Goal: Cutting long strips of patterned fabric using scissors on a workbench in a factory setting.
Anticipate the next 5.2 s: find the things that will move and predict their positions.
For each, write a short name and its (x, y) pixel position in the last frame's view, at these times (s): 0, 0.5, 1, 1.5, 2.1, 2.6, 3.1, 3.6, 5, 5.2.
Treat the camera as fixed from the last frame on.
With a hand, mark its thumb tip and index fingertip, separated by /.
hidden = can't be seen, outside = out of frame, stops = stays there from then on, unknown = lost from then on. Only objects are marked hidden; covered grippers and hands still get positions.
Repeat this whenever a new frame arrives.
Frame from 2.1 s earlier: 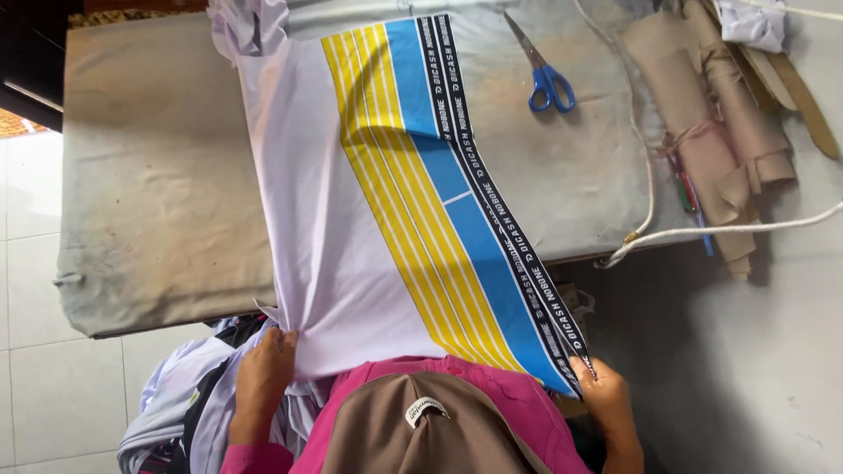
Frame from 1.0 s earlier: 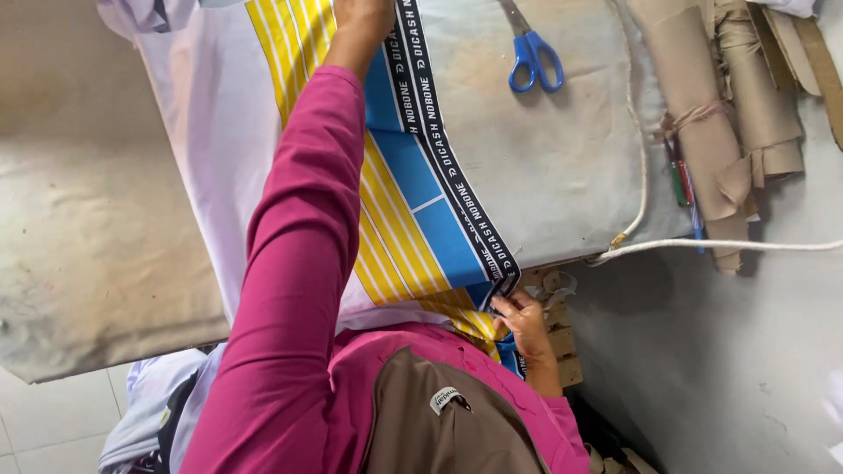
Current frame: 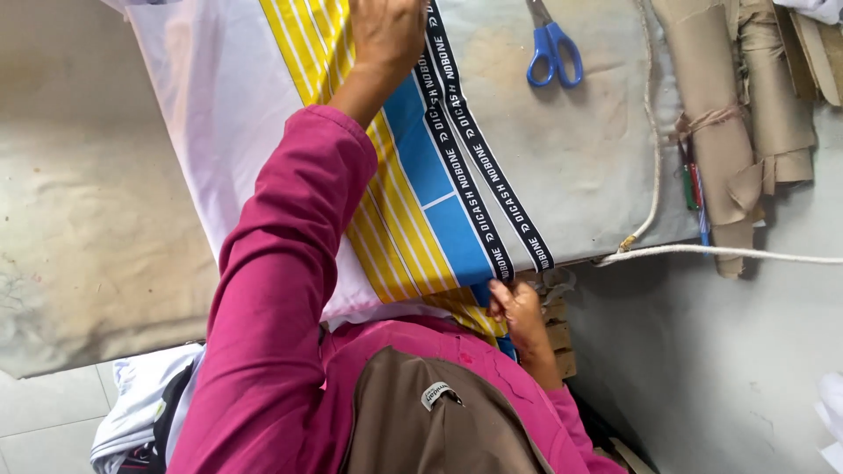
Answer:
white, yellow and blue patterned fabric: (382, 178) (370, 165) (333, 143) stops
blue-handled scissors: (547, 33) (547, 33) (547, 33) (537, 31) (496, 171) (480, 158) (469, 137) (468, 135) (444, 80) (439, 71)
black lettered fabric strip: (485, 158) (487, 164) (473, 117) stops
left hand: (427, 7)/outside outside outside (421, 49)/(405, 7) (414, 40)/outside (407, 40)/outside (399, 37)/outside stops
right hand: (493, 285)/(514, 300) (532, 255)/(531, 254) (537, 180)/(541, 165) (546, 64)/(547, 67) (510, 197)/(502, 218) (484, 184)/(485, 199) (476, 163)/(475, 181) (469, 163)/(473, 177) (447, 105)/(451, 129) (443, 97)/(449, 121)

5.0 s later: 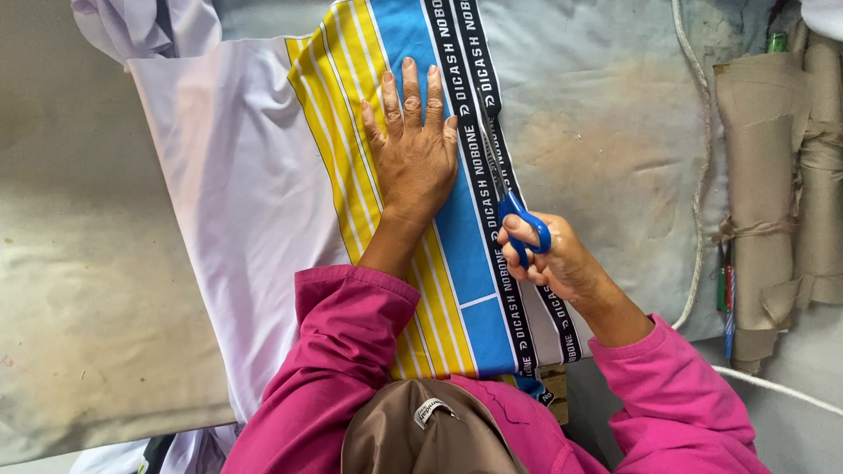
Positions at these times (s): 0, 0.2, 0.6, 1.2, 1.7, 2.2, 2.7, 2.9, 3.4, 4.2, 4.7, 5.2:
blue-handled scissors: (506, 194) (502, 183) (500, 174) (498, 151) (491, 135) (487, 119) (483, 97) (483, 100) (483, 85) (600, 83) (612, 100) (612, 100)
black lettered fabric strip: (508, 178) (508, 178) (508, 178) (508, 178) (508, 178) (508, 178) (508, 178) (508, 178) (508, 178) (508, 178) (527, 249) (635, 380)
left hand: (455, 119)/(435, 67) (454, 119)/(433, 68) (455, 119)/(433, 68) (454, 118)/(434, 67) (451, 116)/(437, 68) (450, 116)/(435, 68) (451, 116)/(436, 68) (451, 115)/(436, 68) (452, 116)/(436, 67) (453, 112)/(432, 61) (539, 355)/(545, 261) outside/(503, 442)
right hand: (505, 218)/(502, 237) (502, 209)/(501, 228) (497, 201)/(498, 219) (493, 175)/(490, 198) (488, 157)/(486, 183) (482, 141)/(482, 169) (477, 113)/(476, 146) (473, 118)/(477, 149) (472, 101)/(476, 133) (597, 153)/(615, 118) (562, 368)/(560, 371) outside

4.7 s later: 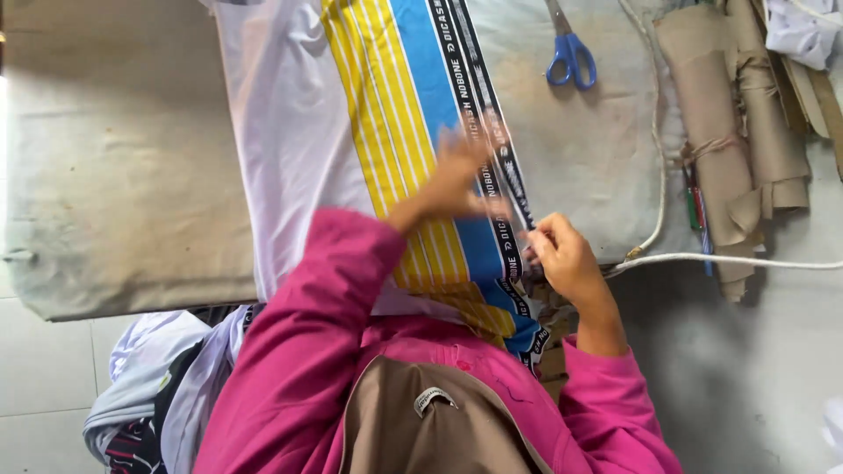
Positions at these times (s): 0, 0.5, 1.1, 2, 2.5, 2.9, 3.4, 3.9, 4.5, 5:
white, yellow and blue patterned fabric: (382, 151) (382, 151) (382, 151) (382, 151) (382, 151) (401, 178) (390, 168) (422, 137) (381, 149) (409, 99)
black lettered fabric strip: (514, 178) (634, 387) (282, 318) (210, 317) outside hidden hidden hidden hidden hidden
left hand: (511, 207)/(511, 130) (470, 305)/(482, 280) (390, 290)/(407, 284) (158, 352)/(145, 332) outside (24, 467)/outside (290, 295)/(271, 291) (290, 134)/(288, 98) (292, 206)/(236, 183) unknown
right hand: (536, 236)/(536, 241) (744, 275)/(731, 263) (472, 321)/(462, 309) (429, 299)/(419, 290) (444, 288)/(433, 278) (493, 283)/(487, 277) (511, 274)/(521, 274) (539, 158)/(531, 134) (510, 230)/(525, 217) (556, 72)/(557, 83)

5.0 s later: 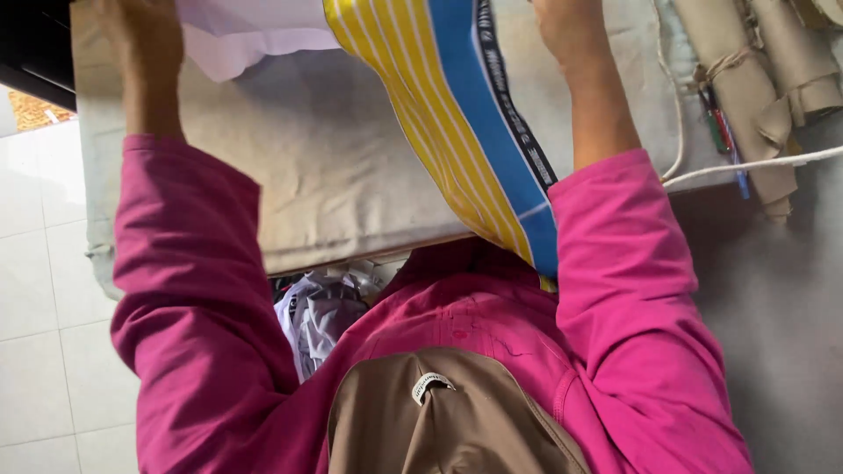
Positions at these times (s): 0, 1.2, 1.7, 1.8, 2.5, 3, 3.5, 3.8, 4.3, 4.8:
white, yellow and blue patterned fabric: (408, 72) (374, 92) (377, 120) (377, 122) (411, 127) (410, 100) (411, 92) (425, 121) stops
blue-handled scissors: outside outside outside outside outside outside outside outside (572, 28) (599, 118)
right hand: outside/(532, 8) (549, 49)/(549, 62) (458, 207)/(469, 208) (461, 199)/(471, 202) (522, 209)/(529, 196) (519, 214)/(523, 199) (519, 170)/(505, 156) (539, 76)/(542, 64) (580, 24)/(591, 16) (599, 142)/(595, 141)

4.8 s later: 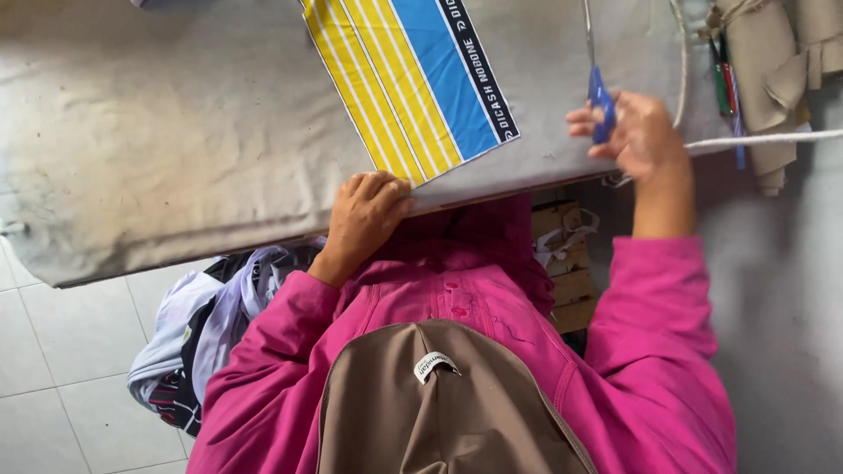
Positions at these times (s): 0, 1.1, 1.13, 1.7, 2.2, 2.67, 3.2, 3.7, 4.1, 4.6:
blue-handled scissors: (595, 79) (536, 222) (535, 222) (514, 225) (526, 220) (529, 220) (523, 205) (520, 194) (523, 195) (520, 186)
left hand: (409, 198)/(405, 185) (440, 149)/(432, 107) (441, 149)/(432, 108) (437, 149)/(430, 108) (435, 149)/(428, 108) stops
right hand: (592, 111)/(588, 107) (544, 253)/(532, 271) (542, 253)/(531, 271) (526, 257)/(505, 274) (519, 252)/(516, 266) (517, 253)/(519, 267) (512, 238)/(513, 254) (510, 227)/(510, 245) (508, 227)/(512, 243) (499, 215)/(504, 232)

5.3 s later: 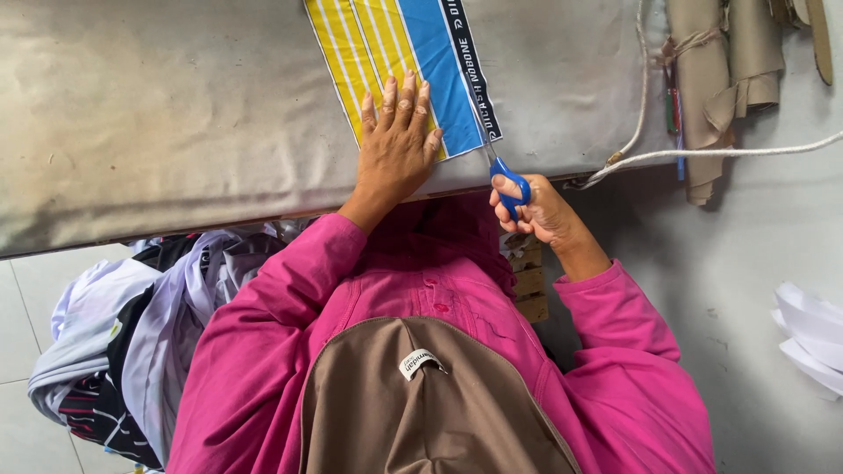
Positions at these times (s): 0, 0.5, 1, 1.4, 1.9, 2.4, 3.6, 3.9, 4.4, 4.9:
blue-handled scissors: (494, 161) (488, 151) (484, 136) (484, 120) (486, 123) (484, 112) (471, 75) (468, 67) (468, 54) (462, 34)
left hand: (440, 130)/(426, 84) (440, 131)/(426, 84) (441, 130)/(426, 83) (419, 4)/outside outside outside outside stops
right hand: (495, 179)/(494, 202) (487, 172)/(489, 193) (479, 155)/(483, 176) (482, 136)/(480, 165) (482, 144)/(484, 163) (480, 135)/(484, 153) (468, 96)/(471, 118) (465, 89)/(469, 111) (461, 75)/(468, 98) (458, 55)/(463, 81)

